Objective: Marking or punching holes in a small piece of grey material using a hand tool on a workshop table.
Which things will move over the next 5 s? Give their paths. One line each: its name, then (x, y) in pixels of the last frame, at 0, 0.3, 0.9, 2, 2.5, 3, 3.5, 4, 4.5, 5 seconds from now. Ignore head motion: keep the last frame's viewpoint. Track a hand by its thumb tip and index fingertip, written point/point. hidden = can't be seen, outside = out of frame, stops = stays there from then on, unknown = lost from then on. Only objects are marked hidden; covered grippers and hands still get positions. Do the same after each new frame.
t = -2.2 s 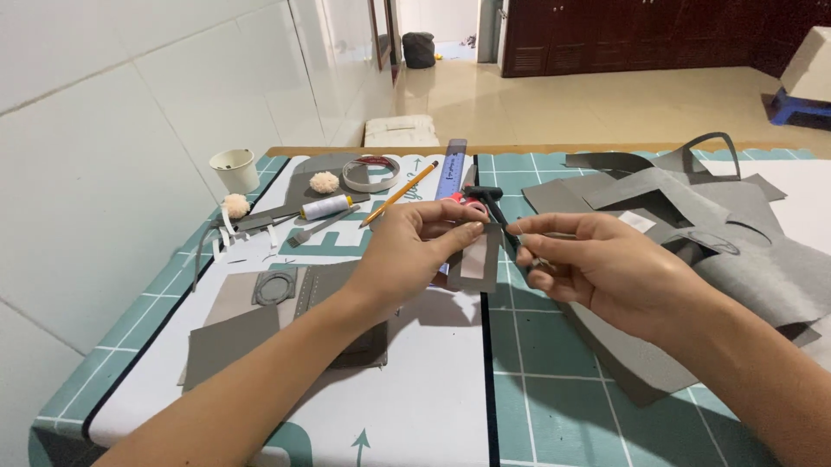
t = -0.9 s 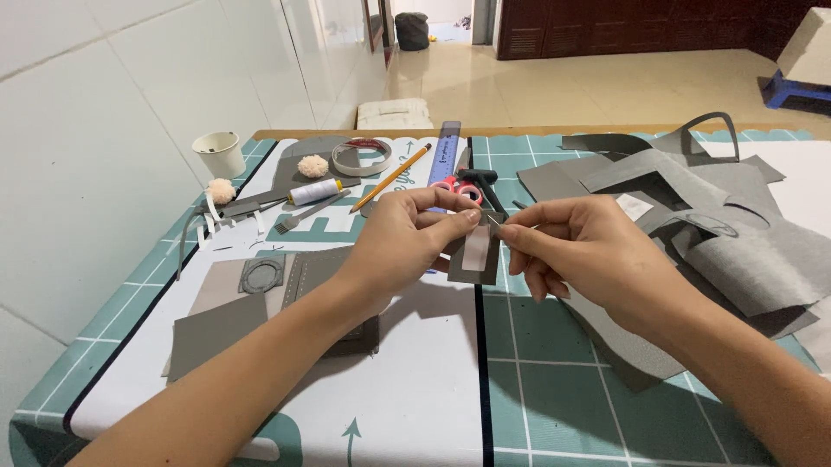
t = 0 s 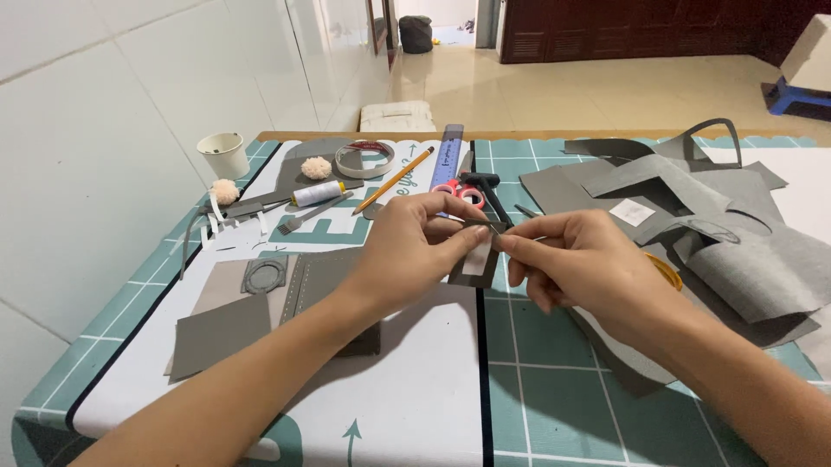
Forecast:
small grey rectangular piece with pale window: (476, 256) (481, 258) (482, 238) (478, 230) (486, 245) (489, 247) (484, 254) (479, 234) (495, 227) (518, 270)
sewing needle: (493, 232) (500, 233) (501, 219) (530, 192) (495, 217) (496, 219) (498, 226) (491, 225) (505, 202) (502, 208)
left hand: (485, 232)/(483, 229) (484, 244)/(494, 238) (486, 227)/(494, 220) (471, 202)/(477, 197) (479, 216)/(482, 215) (482, 219)/(486, 217) (488, 235)/(496, 231) (482, 221)/(483, 221) (481, 225)/(492, 220) (508, 262)/(519, 261)
right hand: (501, 236)/(496, 259) (501, 233)/(499, 261) (508, 222)/(504, 245) (538, 201)/(528, 192) (505, 225)/(502, 255) (507, 225)/(502, 257) (502, 228)/(510, 261) (499, 232)/(505, 257) (514, 205)/(507, 213) (575, 153)/(580, 173)

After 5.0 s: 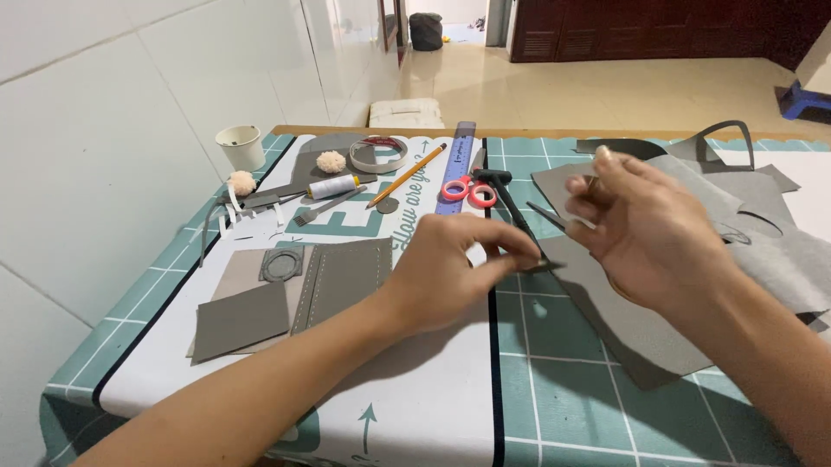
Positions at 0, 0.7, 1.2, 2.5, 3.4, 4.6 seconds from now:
small grey rectangular piece with pale window: (538, 266) (511, 232) (512, 235) (504, 235) (514, 238) (504, 238)
left hand: (528, 258)/(539, 257) (498, 209)/(498, 203) (500, 215)/(499, 210) (501, 224)/(509, 217) (512, 229)/(517, 227) (490, 216)/(492, 201)
right hand: (597, 153)/(601, 173) (525, 219)/(525, 233) (525, 220)/(522, 235) (517, 213)/(510, 233) (524, 211)/(516, 228) (526, 230)/(518, 223)

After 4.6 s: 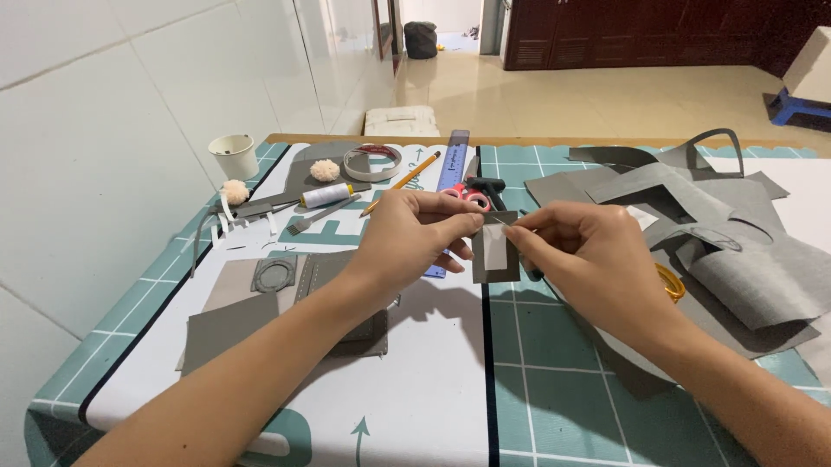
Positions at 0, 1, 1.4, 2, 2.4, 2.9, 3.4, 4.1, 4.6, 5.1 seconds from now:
small grey rectangular piece with pale window: (495, 246) (494, 249) (498, 246) (497, 230) (515, 248) (495, 248) (490, 246) (505, 252) stops
sewing needle: (500, 222) (498, 225) (507, 221) (504, 216) (517, 226) (557, 244) (525, 215) (504, 227) stops
left hand: (481, 225)/(483, 210) (484, 228)/(494, 219) (488, 229)/(503, 225) (488, 214)/(493, 215) (500, 238)/(502, 240) (489, 224)/(491, 223) (481, 218)/(487, 211) (489, 228)/(492, 222) stops
right hand: (516, 239)/(508, 231) (515, 239)/(499, 246) (514, 220)/(504, 245) (513, 211)/(501, 216) (525, 219)/(509, 224) (539, 214)/(545, 219) (536, 220)/(527, 215) (514, 236)/(514, 248) stops

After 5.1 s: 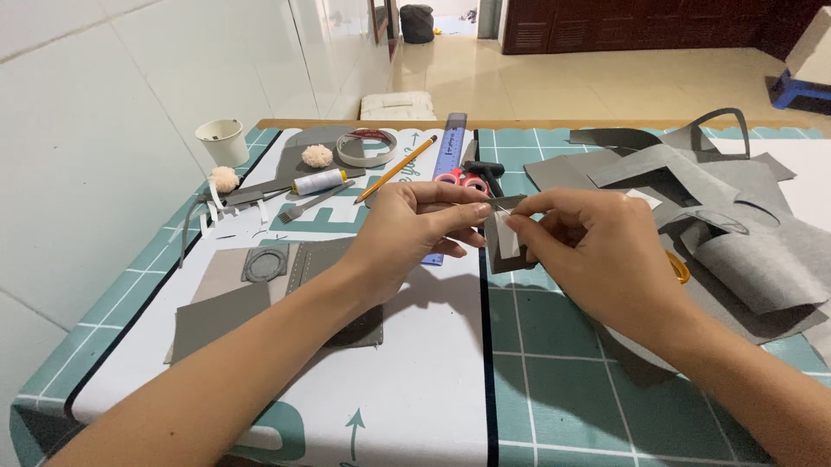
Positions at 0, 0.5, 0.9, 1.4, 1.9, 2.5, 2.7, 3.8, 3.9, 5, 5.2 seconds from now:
small grey rectangular piece with pale window: (508, 235) (509, 235) (504, 238) (496, 232) (498, 222) (500, 233) (492, 221) (517, 257) (518, 264) (511, 241) (509, 243)
sewing needle: (504, 210) (504, 208) (503, 212) (499, 222) (502, 213) (505, 209) (491, 227) (533, 217) (548, 218) (503, 219) (503, 221)
left hand: (488, 211)/(489, 206) (490, 212)/(489, 209) (491, 215)/(492, 212) (484, 219)/(494, 220) (492, 218)/(495, 203) (498, 223)/(507, 217) (487, 211)/(490, 202) (512, 233)/(516, 232) (511, 236)/(515, 235) (488, 217)/(486, 220) (486, 217)/(485, 222)
right hand: (513, 221)/(508, 229) (512, 219)/(507, 229) (511, 222)/(508, 243) (503, 224)/(506, 247) (509, 213)/(499, 232) (512, 210)/(509, 236) (500, 220)/(492, 240) (544, 196)/(540, 212) (568, 182)/(561, 195) (510, 220)/(514, 241) (509, 224)/(511, 240)

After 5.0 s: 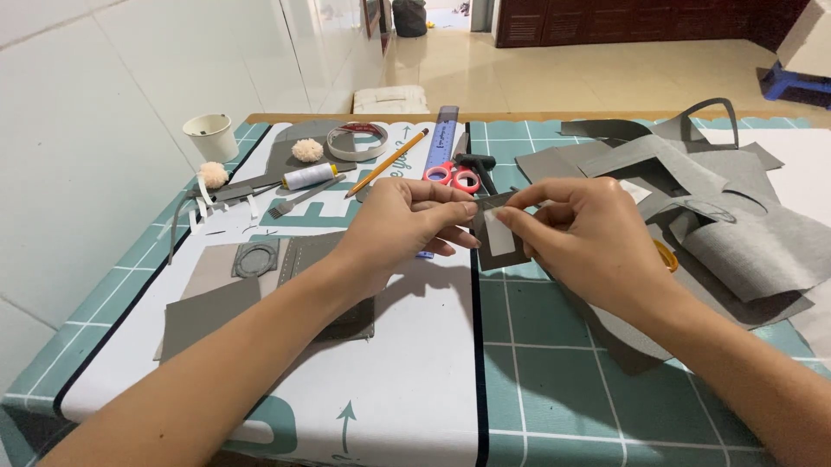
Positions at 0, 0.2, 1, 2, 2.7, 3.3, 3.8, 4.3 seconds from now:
small grey rectangular piece with pale window: (500, 232) (498, 234) (493, 233) (493, 230) (484, 199) (488, 221) (478, 224) (459, 226)
sewing needle: (492, 210) (492, 212) (490, 211) (493, 205) (492, 186) (504, 189) (498, 199) (493, 210)
left hand: (476, 208)/(475, 212) (475, 208)/(474, 213) (478, 211)/(477, 215) (482, 216)/(490, 215) (480, 195)/(483, 193) (486, 207)/(485, 170) (477, 210)/(475, 207) (481, 215)/(476, 201)
right hand: (498, 211)/(503, 232) (497, 215)/(500, 231) (493, 211)/(498, 243) (498, 203)/(498, 233) (496, 194)/(494, 227) (508, 186)/(500, 197) (572, 148)/(567, 163) (501, 211)/(490, 208)

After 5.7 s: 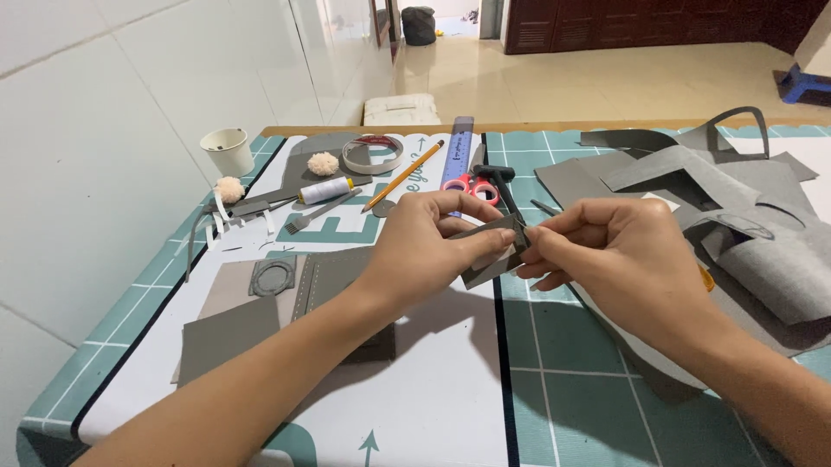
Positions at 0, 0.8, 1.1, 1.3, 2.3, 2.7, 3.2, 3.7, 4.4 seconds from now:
small grey rectangular piece with pale window: (488, 253) (489, 252) (487, 251) (489, 251) (495, 220) (519, 244) (476, 227) (483, 243) (484, 251)
sewing needle: (522, 226) (525, 231) (524, 230) (524, 229) (529, 210) (533, 232) (548, 209) (521, 220) (516, 228)
left hand: (510, 239)/(501, 227) (512, 238)/(505, 227) (510, 238)/(506, 227) (511, 237)/(507, 225) (513, 223)/(521, 213) (519, 240)/(525, 242) (498, 211)/(498, 196) (502, 221)/(503, 217) (501, 232)/(502, 231)
right hand: (528, 231)/(525, 252) (531, 237)/(529, 257) (527, 238)/(528, 257) (530, 233)/(529, 254) (543, 186)/(539, 227) (533, 216)/(534, 232) (550, 205)/(553, 220) (526, 220)/(534, 255) (524, 225)/(527, 255)

